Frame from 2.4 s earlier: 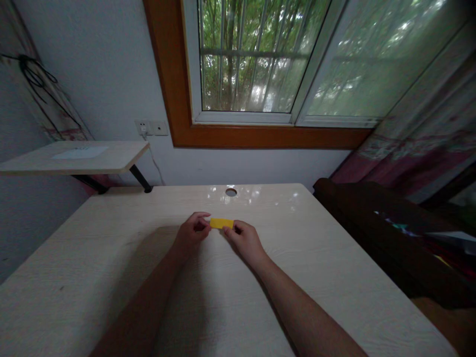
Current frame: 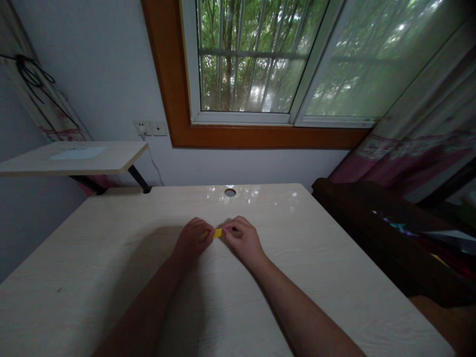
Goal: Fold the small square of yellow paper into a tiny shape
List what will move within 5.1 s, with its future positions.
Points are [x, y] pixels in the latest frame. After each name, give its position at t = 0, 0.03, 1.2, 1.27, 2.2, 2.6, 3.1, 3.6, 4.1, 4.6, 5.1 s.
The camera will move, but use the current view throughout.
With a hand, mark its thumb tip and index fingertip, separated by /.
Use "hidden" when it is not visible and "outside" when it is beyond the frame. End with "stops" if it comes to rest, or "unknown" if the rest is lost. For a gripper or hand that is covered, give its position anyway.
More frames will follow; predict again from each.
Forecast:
left hand: [213, 231]/[215, 235] [213, 231]/[214, 235] [209, 226]/[210, 231] [207, 225]/[208, 229] [216, 232]/[217, 235] [216, 232]/[215, 235] [212, 229]/[212, 233] [211, 229]/[212, 233] [205, 224]/[208, 226] [215, 232]/[215, 236] [214, 233]/[215, 237]

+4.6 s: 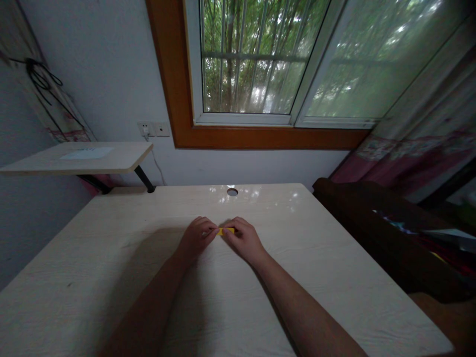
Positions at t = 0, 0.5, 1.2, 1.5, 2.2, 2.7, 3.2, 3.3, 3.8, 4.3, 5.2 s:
small yellow paper square: [222, 231] [221, 233] [220, 230] [220, 230] [222, 225] [222, 228] [220, 224] stops
left hand: [218, 230]/[219, 233] [218, 231]/[219, 234] [215, 228]/[215, 233] [212, 227]/[214, 232] [216, 229]/[218, 217] [219, 234]/[222, 221] [217, 230]/[219, 218] [218, 230]/[218, 218] [217, 229]/[218, 218] [218, 229]/[217, 217] [214, 225]/[214, 213]
right hand: [226, 229]/[223, 231] [226, 230]/[223, 232] [229, 226]/[225, 226] [230, 226]/[227, 229] [232, 222]/[229, 227] [232, 223]/[229, 228] [239, 216]/[232, 227] [238, 216]/[232, 228] [233, 220]/[230, 229] stops

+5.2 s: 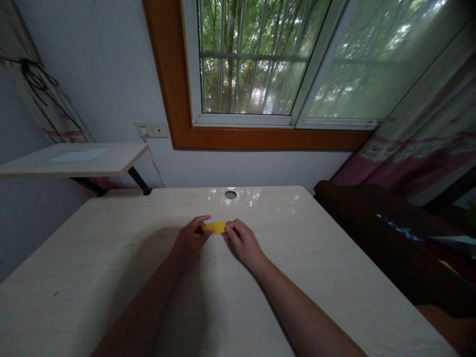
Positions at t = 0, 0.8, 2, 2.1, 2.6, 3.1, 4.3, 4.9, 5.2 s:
left hand: [211, 231]/[210, 218] [210, 229]/[209, 215] [216, 235]/[216, 222] [215, 233]/[215, 221] [215, 234]/[216, 223] [213, 230]/[218, 226] [209, 229]/[208, 227] [207, 227]/[211, 221] [215, 238]/[213, 222]
right hand: [228, 228]/[226, 234] [228, 228]/[227, 234] [228, 227]/[226, 235] [226, 230]/[223, 232] [223, 233]/[223, 233] [225, 233]/[223, 235] [229, 233]/[220, 233] [223, 233]/[221, 233] [221, 236]/[221, 236]

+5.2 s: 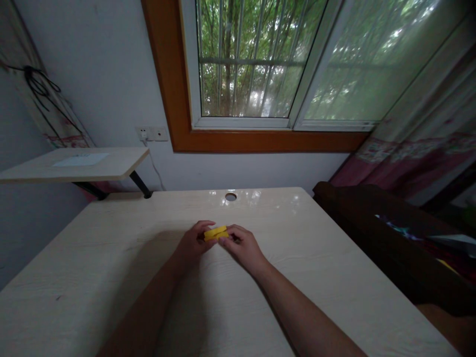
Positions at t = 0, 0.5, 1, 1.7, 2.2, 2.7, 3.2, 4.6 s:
left hand: [216, 241]/[214, 225] [215, 238]/[215, 225] [212, 233]/[213, 224] [208, 228]/[213, 231] [216, 238]/[218, 237] [216, 236]/[218, 239] [216, 238]/[218, 241] [210, 232]/[211, 237]
right hand: [222, 239]/[222, 238] [225, 235]/[227, 221] [229, 231]/[226, 225] [222, 238]/[219, 237] [221, 239]/[219, 239] [223, 237]/[220, 237] [222, 239]/[219, 239] [228, 234]/[224, 236]

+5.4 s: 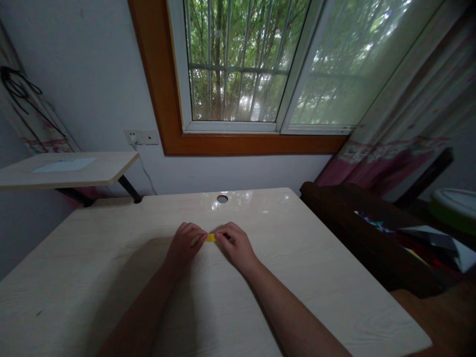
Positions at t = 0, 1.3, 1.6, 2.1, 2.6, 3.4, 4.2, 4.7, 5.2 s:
left hand: [206, 235]/[207, 237] [212, 246]/[213, 230] [212, 244]/[211, 232] [208, 237]/[209, 235] [206, 236]/[208, 234] [201, 233]/[198, 239] [207, 241]/[209, 230] [205, 236]/[207, 228] [209, 242]/[214, 235]
right hand: [218, 235]/[215, 236] [221, 233]/[217, 230] [221, 233]/[217, 230] [217, 238]/[217, 223] [217, 239]/[214, 227] [216, 241]/[208, 233] [219, 232]/[217, 236] [219, 234]/[220, 227] [220, 233]/[221, 224]

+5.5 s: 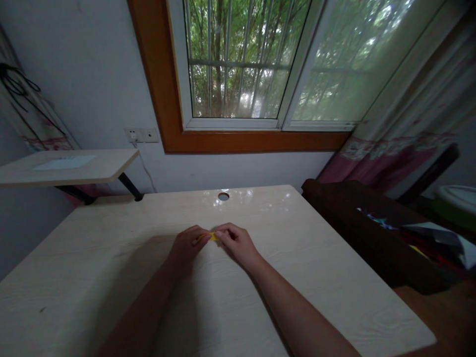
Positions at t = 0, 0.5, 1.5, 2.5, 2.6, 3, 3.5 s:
left hand: [209, 237]/[212, 237] [208, 233]/[210, 236] [206, 231]/[207, 233] [200, 227]/[200, 231] [198, 226]/[199, 229] [210, 238]/[213, 224] [211, 240]/[213, 229]
right hand: [218, 234]/[216, 233] [218, 233]/[216, 234] [222, 229]/[220, 229] [227, 225]/[223, 227] [227, 225]/[223, 227] [225, 228]/[222, 230] [223, 230]/[220, 232]

